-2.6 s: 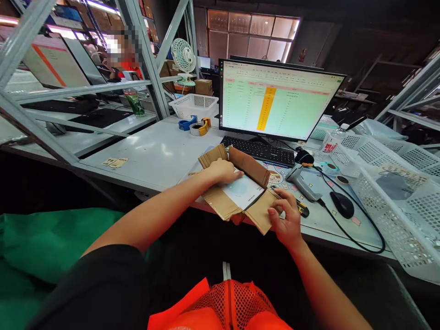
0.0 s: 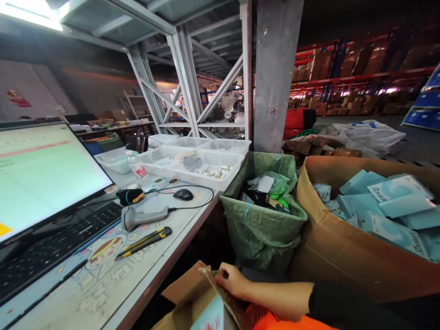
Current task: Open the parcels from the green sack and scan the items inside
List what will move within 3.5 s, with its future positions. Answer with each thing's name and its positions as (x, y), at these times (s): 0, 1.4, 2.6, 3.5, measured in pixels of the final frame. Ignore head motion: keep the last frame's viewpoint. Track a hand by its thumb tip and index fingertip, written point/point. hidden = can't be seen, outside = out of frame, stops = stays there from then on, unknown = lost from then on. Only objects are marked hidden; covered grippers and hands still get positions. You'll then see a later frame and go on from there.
white beauty product box: hidden (50, 329) outside outside
grey barcode scanner: (143, 216) (143, 217) (97, 251) (148, 215)
right hand: (204, 280)/(215, 277) (152, 224)/(152, 211) (101, 263)/(113, 247) (53, 265)/(67, 251)

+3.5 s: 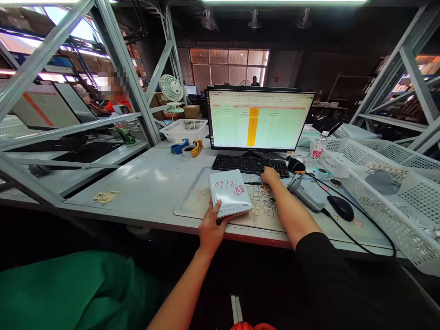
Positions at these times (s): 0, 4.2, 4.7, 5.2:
green sack: (76, 293) (76, 293) (76, 293) outside
left hand: (228, 215)/(219, 200) outside (95, 292)/(89, 295) outside

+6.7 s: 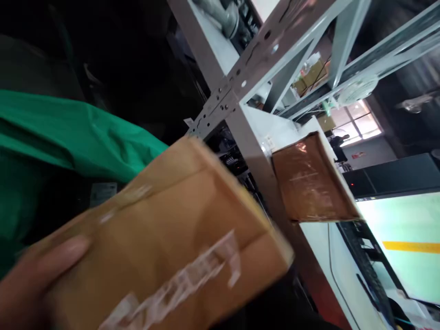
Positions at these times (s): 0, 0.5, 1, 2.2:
green sack: hidden hidden (71, 226) (59, 234)
brown parcel with white lettering: hidden (329, 113) hidden (299, 144)

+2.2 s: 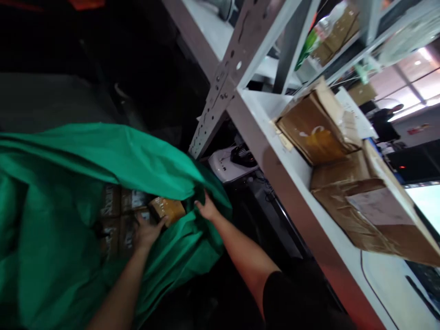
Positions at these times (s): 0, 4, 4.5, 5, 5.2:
green sack: (110, 220) hidden hidden (71, 224) (81, 216)
yellow-taped parcel: (167, 211) outside hidden hidden hidden
neat brown parcel with shipping label: hidden hidden (136, 234) (142, 225) (152, 225)
right hand: (192, 199)/(202, 187) outside/(238, 295) (225, 240)/(219, 234) unknown

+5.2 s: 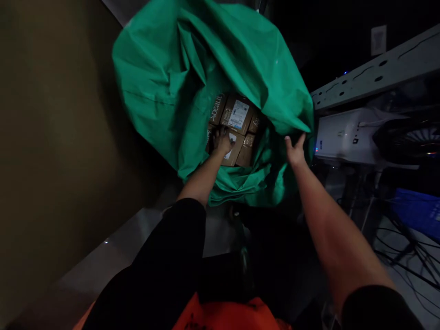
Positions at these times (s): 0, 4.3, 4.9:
right hand: (281, 138)/(299, 133) outside outside

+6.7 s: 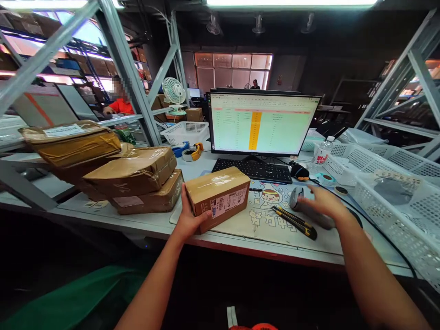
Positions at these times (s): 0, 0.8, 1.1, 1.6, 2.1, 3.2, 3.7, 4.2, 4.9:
grey barcode scanner: (307, 203) (319, 228) (319, 228) (319, 228) (319, 228) hidden hidden hidden hidden
yellow and black utility knife: (296, 222) (296, 222) (280, 212) (279, 241) (267, 241) (305, 214) (280, 195) (289, 214) (238, 172)
neat brown parcel with shipping label: (218, 197) (219, 196) (220, 197) (221, 193) (226, 197) (224, 200) (228, 200) (229, 201) (233, 206)
left hand: (211, 209)/(183, 183) (212, 213)/(189, 188) (213, 213)/(189, 188) (217, 211)/(211, 176) (222, 215)/(220, 181) (212, 218)/(190, 188) (215, 221)/(201, 192) (216, 220)/(201, 192) (213, 227)/(210, 195)
right hand: (297, 196)/(302, 186) (263, 178)/(267, 175) (276, 209)/(276, 201) (276, 206)/(266, 196) (253, 205)/(249, 188) (281, 196)/(281, 198) (251, 176)/(260, 186) (262, 190)/(274, 202) (209, 187)/(214, 190)

